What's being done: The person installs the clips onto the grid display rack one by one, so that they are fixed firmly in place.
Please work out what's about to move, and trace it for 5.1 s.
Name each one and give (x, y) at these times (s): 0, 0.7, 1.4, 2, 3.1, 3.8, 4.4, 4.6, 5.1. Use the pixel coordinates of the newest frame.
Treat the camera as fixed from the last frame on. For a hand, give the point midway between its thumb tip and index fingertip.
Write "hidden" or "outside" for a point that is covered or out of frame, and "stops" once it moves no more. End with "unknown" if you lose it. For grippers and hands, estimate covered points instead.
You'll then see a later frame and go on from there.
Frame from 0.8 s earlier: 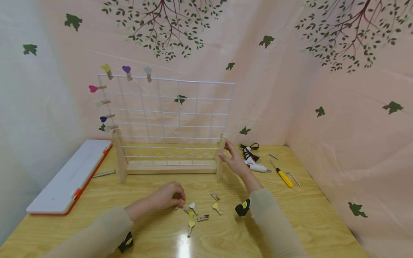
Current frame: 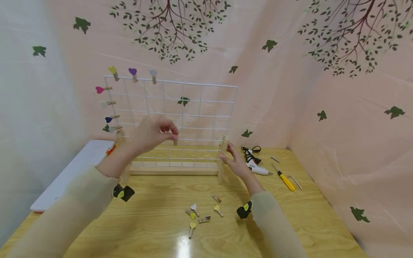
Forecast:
orange heart clip: (176, 140) (175, 79) stops
orange heart clip: (217, 199) (217, 199) (217, 199) (217, 199) (217, 199) (217, 199) (218, 199) (217, 199) (218, 190)
left hand: (179, 137) (177, 70) (176, 72) (149, 134) (127, 147) (128, 148) (125, 152) stops

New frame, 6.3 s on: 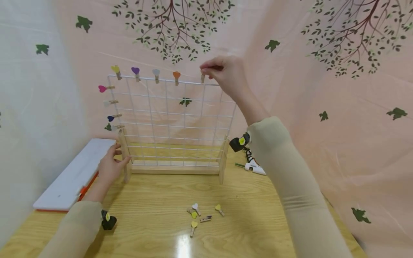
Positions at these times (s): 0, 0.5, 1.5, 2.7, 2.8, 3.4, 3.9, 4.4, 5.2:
yellow heart clip: (219, 209) (219, 209) (219, 209) (224, 183) (224, 174) (222, 104) (218, 81) stops
right hand: (202, 69) (195, 75) (217, 198) (221, 182) (223, 171) (223, 100) (220, 75) (219, 75) (206, 167)

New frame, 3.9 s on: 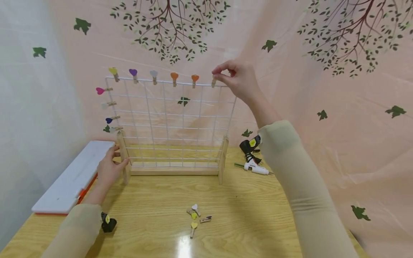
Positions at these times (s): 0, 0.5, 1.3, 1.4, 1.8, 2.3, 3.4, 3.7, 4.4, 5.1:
navy blue heart clip: (206, 219) (206, 219) (206, 219) (206, 219) (206, 219) (204, 209) (235, 86) (234, 80) (231, 83) (231, 82)
right hand: (214, 74) (214, 74) (202, 166) (201, 181) (201, 213) (204, 209) (234, 81) (233, 73) (231, 75) (203, 154)

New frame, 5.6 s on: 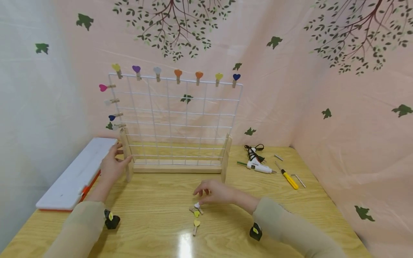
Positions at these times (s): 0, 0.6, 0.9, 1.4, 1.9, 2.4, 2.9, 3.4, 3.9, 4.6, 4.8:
white heart clip: (198, 207) (202, 206) (211, 185) (236, 131) (250, 100) (243, 98) stops
yellow heart clip: (195, 213) (195, 213) (195, 213) (195, 213) (195, 213) (195, 213) (195, 213) (195, 213) (195, 213) (195, 210) (204, 191)
right hand: (196, 199) (201, 202) (209, 183) (241, 130) (255, 100) (248, 97) (247, 98) (219, 140) (194, 204) (197, 208) (204, 191)

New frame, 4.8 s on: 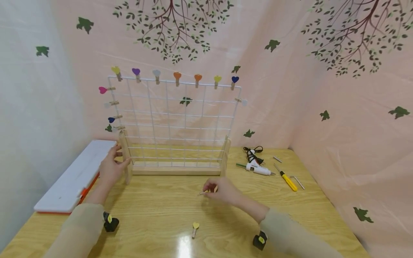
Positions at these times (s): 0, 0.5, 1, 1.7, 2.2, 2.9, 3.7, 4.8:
yellow heart clip: (204, 193) (236, 135) (241, 114) stops
yellow heart clip: (195, 229) (195, 229) (195, 229) (195, 229) (195, 229) (194, 224) (239, 134) (235, 127)
right hand: (204, 193) (239, 136) (245, 115) (243, 115) (202, 186) (196, 221) (243, 135) (239, 128)

